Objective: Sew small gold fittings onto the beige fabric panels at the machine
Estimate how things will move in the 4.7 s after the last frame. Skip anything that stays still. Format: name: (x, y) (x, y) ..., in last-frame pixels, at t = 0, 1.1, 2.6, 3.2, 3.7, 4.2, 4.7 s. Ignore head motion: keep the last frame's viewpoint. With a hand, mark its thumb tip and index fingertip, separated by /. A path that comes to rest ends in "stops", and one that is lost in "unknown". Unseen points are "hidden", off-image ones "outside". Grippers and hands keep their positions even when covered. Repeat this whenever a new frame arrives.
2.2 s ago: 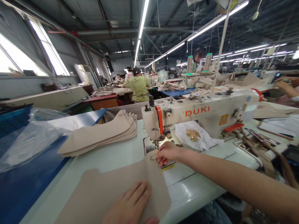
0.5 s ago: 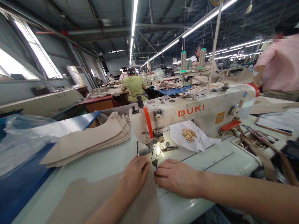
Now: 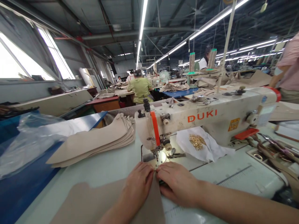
beige fabric panel: (110, 203) (111, 201) (110, 204) (118, 190) stops
left hand: (152, 171)/(154, 177) (153, 170)/(155, 175) (154, 170)/(157, 171) (155, 161)/(160, 162) (154, 160)/(159, 160) (154, 162)/(158, 160) (152, 167)/(158, 160)
right hand: (159, 188)/(157, 183) (157, 194)/(158, 192) (158, 183)/(159, 181) (161, 173)/(161, 171) (161, 170)/(160, 169) (161, 171)/(160, 169) (160, 176)/(159, 174)

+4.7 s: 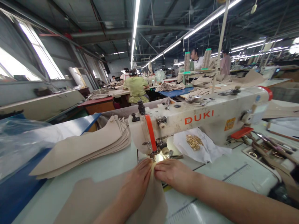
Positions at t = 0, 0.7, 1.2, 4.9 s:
beige fabric panel: (113, 198) (113, 191) (112, 198) hidden
stack of beige fabric panels: (89, 147) (89, 147) (89, 147) outside
left hand: (149, 172)/(155, 164) (149, 168)/(153, 162) (150, 168)/(155, 161) (10, 218)/(24, 209)
right hand: (158, 181)/(157, 179) (158, 178)/(157, 177) (157, 178)/(156, 177) (96, 217)/(104, 209)

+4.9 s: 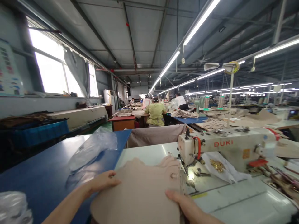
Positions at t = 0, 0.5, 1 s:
stack of beige fabric panels: (139, 193) outside outside
left hand: (121, 181)/(119, 181) outside outside

